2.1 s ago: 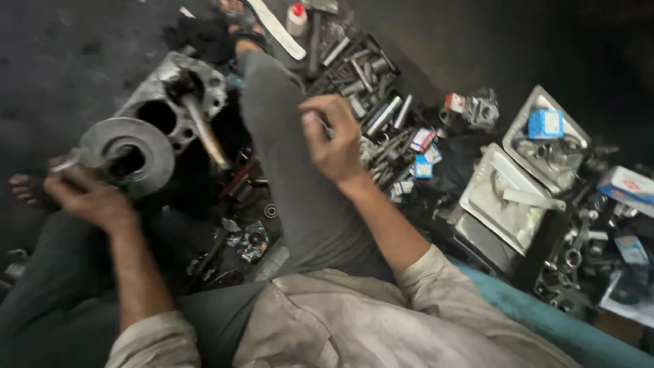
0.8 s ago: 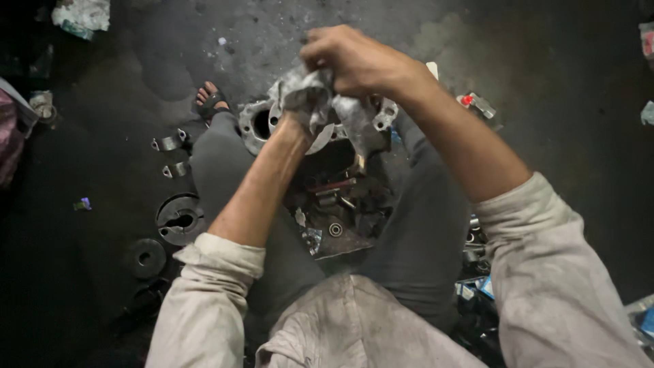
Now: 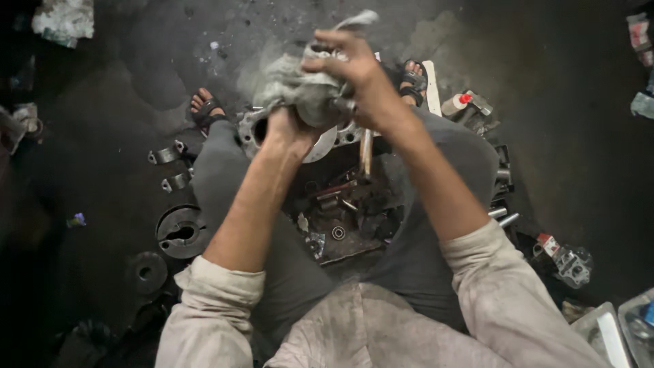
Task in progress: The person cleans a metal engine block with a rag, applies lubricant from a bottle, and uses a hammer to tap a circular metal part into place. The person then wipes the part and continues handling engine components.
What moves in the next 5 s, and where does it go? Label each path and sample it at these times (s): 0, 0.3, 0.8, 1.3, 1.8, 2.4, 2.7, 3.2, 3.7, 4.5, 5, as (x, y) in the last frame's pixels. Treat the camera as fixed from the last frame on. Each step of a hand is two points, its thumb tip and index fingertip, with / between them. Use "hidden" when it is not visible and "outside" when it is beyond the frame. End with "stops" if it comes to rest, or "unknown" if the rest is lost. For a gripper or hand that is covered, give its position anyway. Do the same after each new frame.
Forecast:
steel crankshaft half (disc with shaft): (319, 102) (314, 80) (303, 77) (307, 123) (303, 127) (304, 126) (306, 127) (307, 124) (306, 125) (300, 128) (225, 67)
grey-white rag: (305, 82) (322, 121) (331, 146) (573, 207) (502, 217) (502, 217) (502, 217) hidden hidden (497, 220) (490, 221)
wooden-handled hammer: (366, 148) (366, 148) (366, 148) (366, 148) (366, 148) (372, 115) (434, 66) (360, 83) (376, 110) (383, 140) (383, 140)
left hand: (279, 66)/(318, 62) (264, 60)/(300, 53) (261, 59)/(293, 38) (320, 141)/(323, 92) (305, 154)/(296, 111) (309, 152)/(293, 110) (308, 152)/(297, 109) (307, 152)/(296, 111) (314, 136)/(308, 113) (305, 116)/(294, 98) (188, 47)/(237, 38)
right hand: (338, 90)/(331, 58) (324, 137)/(320, 107) (377, 160)/(353, 127) (570, 216)/(598, 213) (402, 130)/(412, 119) (358, 120)/(371, 123) (421, 92)/(418, 85) (348, 107)/(360, 91) (364, 121)/(375, 125) (474, 212)/(507, 206) (476, 220)/(482, 223)

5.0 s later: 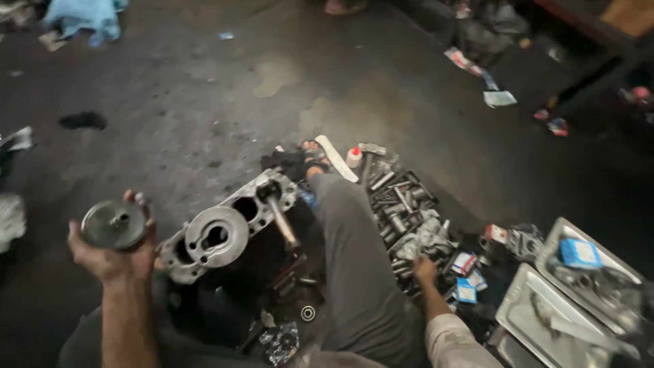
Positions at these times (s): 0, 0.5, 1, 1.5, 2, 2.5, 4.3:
steel crankshaft half (disc with shaft): (113, 226) (151, 213) (182, 215) (193, 221) (179, 217) (195, 210) (226, 227)
grey-white rag: (422, 238) (432, 169) (313, 125) (173, 207) (221, 200) (205, 240) hidden
left hand: (73, 226)/(117, 201) (92, 210)/(148, 181) (142, 203)/(189, 191) (154, 207)/(176, 191) (140, 210)/(175, 193) (165, 216)/(181, 193) (207, 224)/(217, 218)
right hand: (406, 244)/(415, 244) (508, 181)/(479, 165) (297, 119)/(286, 126) (190, 192)/(201, 179) (216, 182)/(207, 165) (197, 240)/(182, 226) (235, 221)/(228, 204)

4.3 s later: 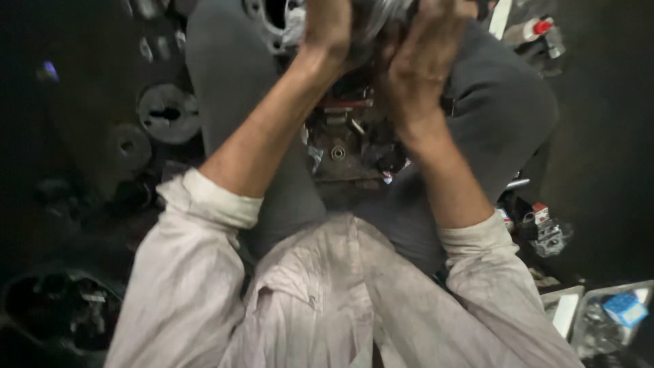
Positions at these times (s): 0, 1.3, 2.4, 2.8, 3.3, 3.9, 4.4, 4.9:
steel crankshaft half (disc with shaft): (370, 18) outside (368, 3) (376, 37) outside (364, 24) (360, 16) (346, 23)
left hand: outside outside outside (368, 0)/outside outside (362, 30)/(411, 13) outside outside

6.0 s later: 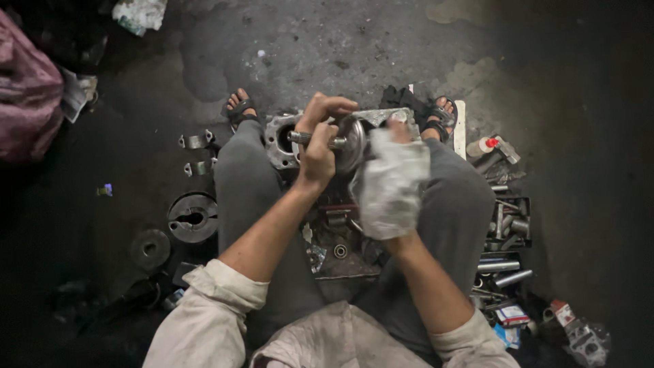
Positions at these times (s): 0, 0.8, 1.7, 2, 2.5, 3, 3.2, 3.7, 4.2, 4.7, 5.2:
steel crankshaft half (disc with shaft): (345, 143) (340, 152) (437, 147) (446, 143) (376, 164) (378, 143) (374, 158) (369, 144) (382, 165) (378, 177) (356, 156)
grey-white rag: (390, 186) (392, 193) (416, 198) (444, 179) (401, 178) (391, 188) (403, 176) (376, 192) (404, 180) (402, 179) (410, 172)
left hand: (333, 130)/(350, 109) (339, 135)/(357, 118) (384, 201)/(380, 189) (368, 188)/(373, 156) (390, 163)/(395, 129) (383, 142)/(372, 114) (383, 159)/(384, 131) (374, 132)/(368, 115) (394, 154)/(390, 135) (410, 179)/(396, 116) (344, 141)/(366, 125)
right hand: (362, 176)/(378, 148) (355, 198)/(359, 168) (407, 163)/(425, 141) (431, 149)/(446, 131) (375, 167)/(379, 155) (369, 168)/(377, 151) (377, 165)/(386, 147) (359, 170)/(362, 158) (389, 154)/(384, 150) (394, 160)/(387, 159) (399, 152)/(391, 152)

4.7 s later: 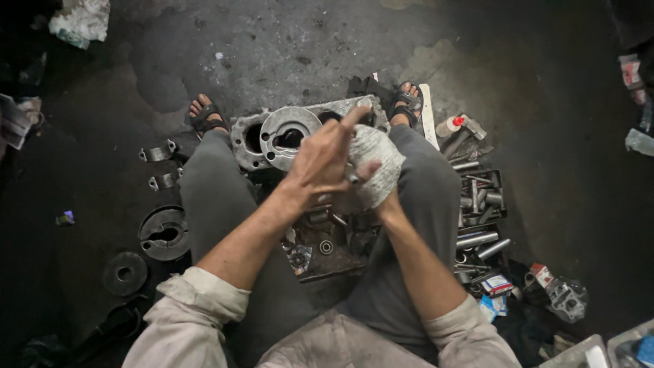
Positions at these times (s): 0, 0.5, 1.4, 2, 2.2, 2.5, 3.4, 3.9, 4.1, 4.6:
steel crankshaft half (disc with shaft): (349, 166) (323, 146) (274, 122) (320, 158) (313, 172) (294, 145) (316, 140) (259, 117) (250, 127) (246, 121)
grey-white rag: (374, 166) (380, 157) (354, 179) (350, 173) (342, 201) (322, 242) (342, 191) (382, 161) (565, 213) (458, 261)
left hand: (379, 163)/(357, 101) (308, 133)/(329, 114) (256, 101)/(269, 101) (304, 130)/(327, 132) (308, 144)/(333, 148) (276, 115)/(301, 115) (295, 122)/(309, 115) (234, 105)/(254, 91) (225, 109)/(247, 97) (223, 102)/(243, 92)
right hand: (363, 148)/(357, 148) (367, 139)/(360, 140) (341, 162)/(333, 164) (329, 170)/(323, 169) (319, 187)/(314, 188) (307, 214)/(300, 216) (319, 179)/(315, 176) (407, 138)/(405, 134) (573, 179)/(575, 173) (469, 232)/(470, 203)

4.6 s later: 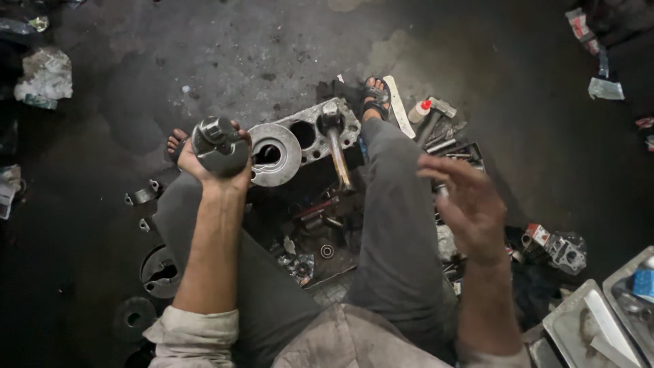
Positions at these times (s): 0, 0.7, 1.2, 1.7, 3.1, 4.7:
steel crankshaft half (disc with shaft): (220, 147) (223, 144) (223, 145) (227, 143) (286, 160) (263, 155)
left hand: (193, 134)/(211, 120) (197, 134)/(210, 120) (198, 135)/(213, 122) (204, 135)/(217, 123) (283, 144)/(279, 143) (170, 191)/(133, 182)
right hand: (445, 207)/(440, 180) outside outside (588, 362)/(532, 356) (294, 131)/(272, 157) (408, 189)/(436, 157)

